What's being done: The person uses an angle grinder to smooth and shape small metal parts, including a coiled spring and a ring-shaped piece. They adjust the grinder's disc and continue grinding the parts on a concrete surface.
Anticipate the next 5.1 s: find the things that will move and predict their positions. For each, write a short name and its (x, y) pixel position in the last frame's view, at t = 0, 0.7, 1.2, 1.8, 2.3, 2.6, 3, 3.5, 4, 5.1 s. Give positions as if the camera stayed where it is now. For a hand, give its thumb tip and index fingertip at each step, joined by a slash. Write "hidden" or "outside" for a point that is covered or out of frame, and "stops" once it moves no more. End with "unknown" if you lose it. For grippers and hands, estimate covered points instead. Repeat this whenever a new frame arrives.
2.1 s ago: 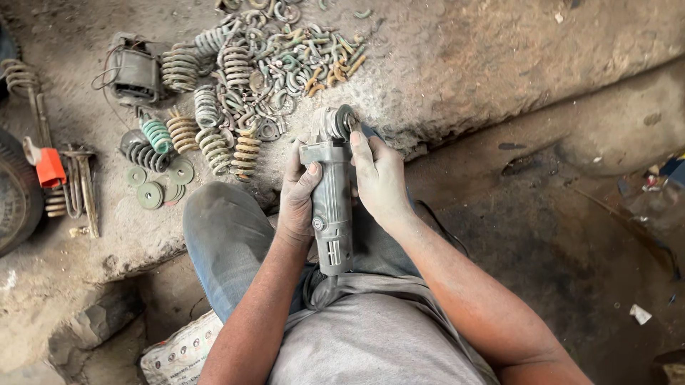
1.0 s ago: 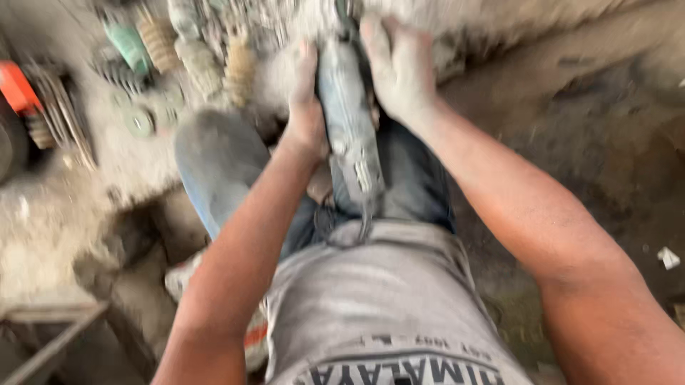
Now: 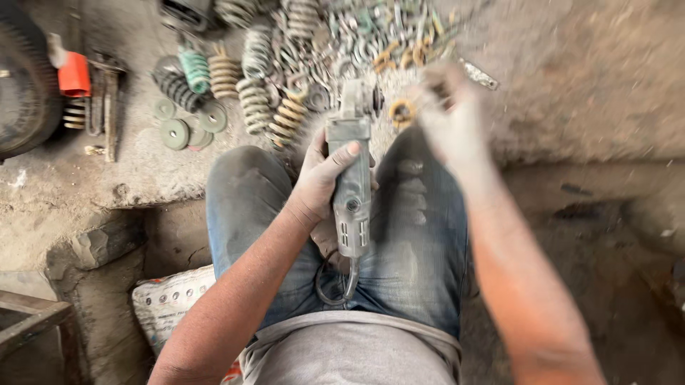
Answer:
grey angle grinder: (351, 171) (303, 145) (299, 153) (301, 154) (296, 158) (306, 152) (320, 153) (347, 153) (352, 153) (356, 142)
dark round lock nut: (379, 99) (347, 59) (337, 84) (358, 78) (353, 72) (362, 69) (364, 73) hidden hidden hidden
small worn dark disc: (376, 99) (327, 67) (332, 84) (339, 82) (331, 79) (340, 75) (359, 74) hidden hidden hidden
left hand: (354, 147)/(352, 128) (318, 114)/(294, 76) (304, 120)/(299, 88) (310, 118)/(307, 84) (300, 116)/(300, 84) (304, 111)/(305, 83) (317, 108)/(318, 84) (368, 123)/(350, 100) (378, 132)/(361, 104) (156, 115)/(149, 106)
right hand: (417, 90)/(425, 73) (343, 44)/(352, 52) (370, 57)/(370, 54) (363, 74)/(360, 59) (353, 87)/(349, 52) (366, 87)/(361, 51) (350, 86)/(358, 64) (377, 71)/(390, 63) (374, 71)/(387, 56) (354, 70)/(361, 52)

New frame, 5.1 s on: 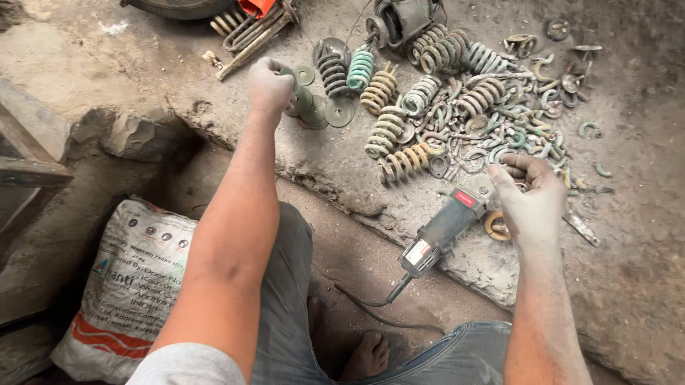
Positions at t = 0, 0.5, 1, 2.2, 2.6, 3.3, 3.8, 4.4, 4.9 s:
grey angle grinder: (449, 221) (449, 221) (449, 221) (449, 221) (449, 221) (449, 221) (445, 229) (423, 212) (445, 193)
dark round lock nut: hidden hidden hidden hidden hidden hidden (571, 213) (561, 199) hidden
green cutting disc: hidden hidden hidden hidden hidden (523, 160) (581, 176) (572, 171) (518, 208)
olive green cutting disc: (301, 103) (299, 92) hidden (321, 116) stops
left hand: (290, 77)/(290, 66) (308, 105)/(282, 90) (264, 88)/(265, 82) (294, 80)/(293, 73) (288, 85)/(297, 72) (457, 169)/(475, 168) (454, 241)/(469, 184) (445, 194)/(421, 155) (467, 179)/(452, 138)
right hand: (493, 170)/(506, 161) (502, 171)/(510, 165) (501, 172)/(509, 165) (495, 174)/(504, 167) (495, 177)/(502, 170) (535, 165)/(537, 162) (593, 183)/(592, 183) (578, 182)/(580, 170) (520, 200)/(531, 193)

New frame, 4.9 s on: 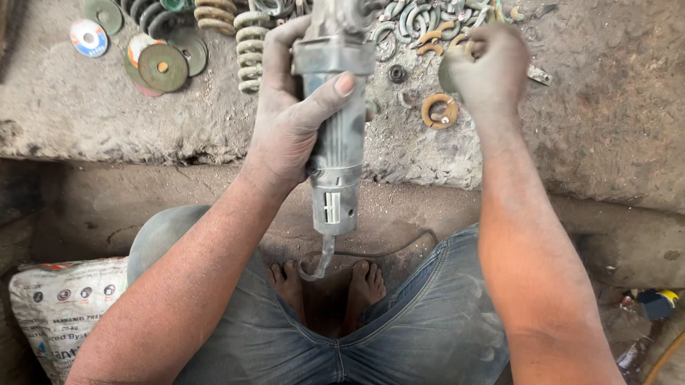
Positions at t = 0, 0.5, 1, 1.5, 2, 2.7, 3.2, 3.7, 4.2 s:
grey angle grinder: (336, 112) (348, 121) (347, 121) (349, 128) (351, 133) (352, 132) (356, 139) stops
round silver flange washer: (397, 74) (418, 49) (445, 18) (444, 27) (456, 21) (432, 32) (440, 36) (434, 40) (448, 41)
left hand: (352, 82)/(318, 25) (376, 101)/(335, 29) (390, 106)/(340, 24) (388, 111)/(344, 28) (387, 110)/(351, 36) (387, 113)/(351, 37) (392, 115)/(361, 37) (392, 120)/(365, 39) (401, 123)/(372, 39)
right hand: (451, 60)/(461, 47) (408, 67)/(406, 56) (440, 44)/outside (439, 51)/(451, 1) (435, 43)/(452, 6) (426, 59)/(437, 18) (432, 63)/(440, 16) (435, 63)/(451, 35) (435, 64)/(460, 35)

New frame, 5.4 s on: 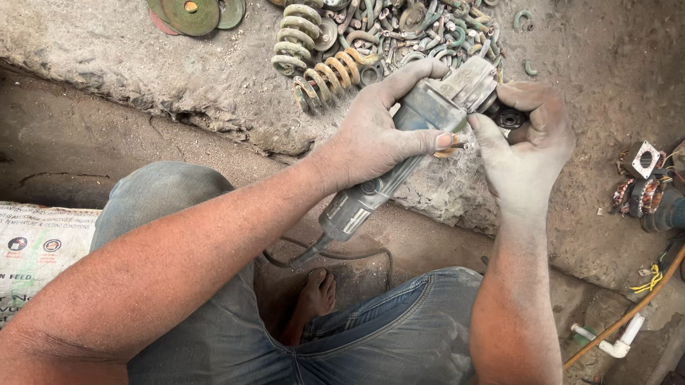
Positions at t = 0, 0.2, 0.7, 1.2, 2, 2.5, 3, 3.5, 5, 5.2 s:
grey angle grinder: (405, 150) (402, 155) (398, 146) (404, 152) (400, 161) (396, 160) (397, 153) (395, 155) (396, 159) (391, 156)
dark round lock nut: (510, 118) (503, 120) hidden hidden hidden (511, 107) (525, 87) (481, 79) (477, 83) (470, 80)
green cutting disc: (454, 118) (454, 118) (454, 118) (471, 114) (503, 95) (493, 91) (491, 78) (491, 77) (496, 84) (488, 83)
round silver flange washer: (489, 101) (486, 97) (470, 81) hidden hidden hidden hidden hidden hidden hidden
left hand: (452, 148)/(445, 70) (448, 145)/(442, 78) (439, 123)/(428, 63) (442, 127)/(424, 77) (430, 117)/(424, 74) (425, 117)/(417, 72) (427, 107)/(418, 65) (427, 104)/(421, 68) (427, 115)/(419, 67) (423, 113)/(417, 65)
right hand: (471, 116)/(506, 103) (469, 112)/(498, 101) (478, 122)/(483, 125) (473, 118)/(482, 115) (493, 96)/(504, 77) (515, 105)/(525, 84) (544, 75)/(533, 81) (467, 99)/(493, 86) (578, 84)/(575, 97) (522, 129)/(526, 122)

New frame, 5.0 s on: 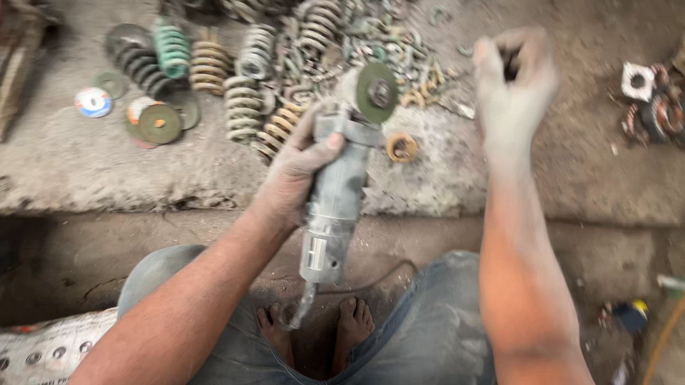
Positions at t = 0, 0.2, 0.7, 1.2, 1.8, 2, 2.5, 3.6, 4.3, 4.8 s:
grey angle grinder: (340, 180) (334, 179) (330, 169) (333, 174) (332, 191) (329, 187) (320, 161) (337, 160) (335, 151) (340, 149)
flat metal spanner: (458, 107) (458, 107) (455, 115) (401, 83) (421, 104) (413, 98) (381, 84) hidden (470, 126) (470, 126)
dark round lock nut: (380, 92) (371, 92) (365, 82) (372, 87) (392, 111) (385, 104) (370, 79) hidden hidden hidden
green cutting disc: (377, 92) (368, 93) (362, 82) (367, 87) (384, 112) (376, 104) (359, 76) hidden hidden hidden
brass ring-shaped coil piece: (401, 148) (401, 148) (401, 148) (401, 148) (401, 148) (401, 148) (401, 148) (401, 148) (396, 147) (407, 111)
left hand: (339, 137)/(336, 97) (333, 137)/(332, 96) (327, 125)/(327, 91) (331, 129)/(336, 94) (342, 147)/(344, 107) (337, 141)/(341, 104) (335, 130)/(317, 82) (366, 146)/(327, 84) (358, 135)/(338, 111) (332, 109)/(323, 94)
right hand: (484, 52)/(489, 64) (484, 103)/(486, 95) (446, 120)/(453, 113) (408, 86)/(414, 89) (408, 110)/(416, 106) (399, 107)/(408, 107) (379, 79)/(387, 94) (432, 75)/(431, 69) (398, 153)/(395, 139) (447, 75)/(447, 73)

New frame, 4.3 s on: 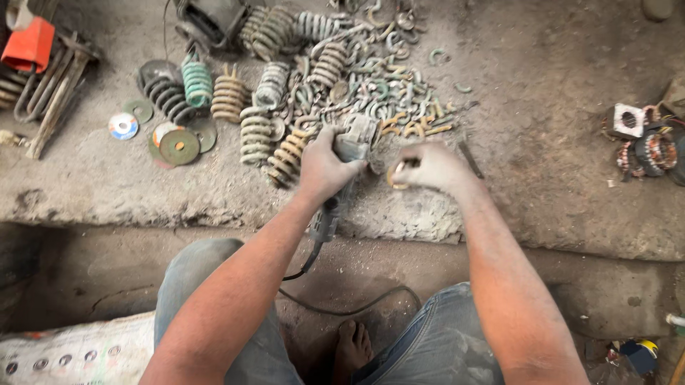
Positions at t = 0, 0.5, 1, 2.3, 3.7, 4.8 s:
brass ring-shaped coil piece: (398, 174) (408, 142) (408, 142) (408, 142) (408, 142) hidden
left hand: (362, 162)/(344, 140) (338, 138)/(331, 125) (146, 153)/(132, 139) unknown
right hand: (400, 180)/(397, 167) (446, 110)/(445, 108) (503, 165)/(515, 159) (451, 185)/(488, 154) (499, 110)/(496, 114) outside

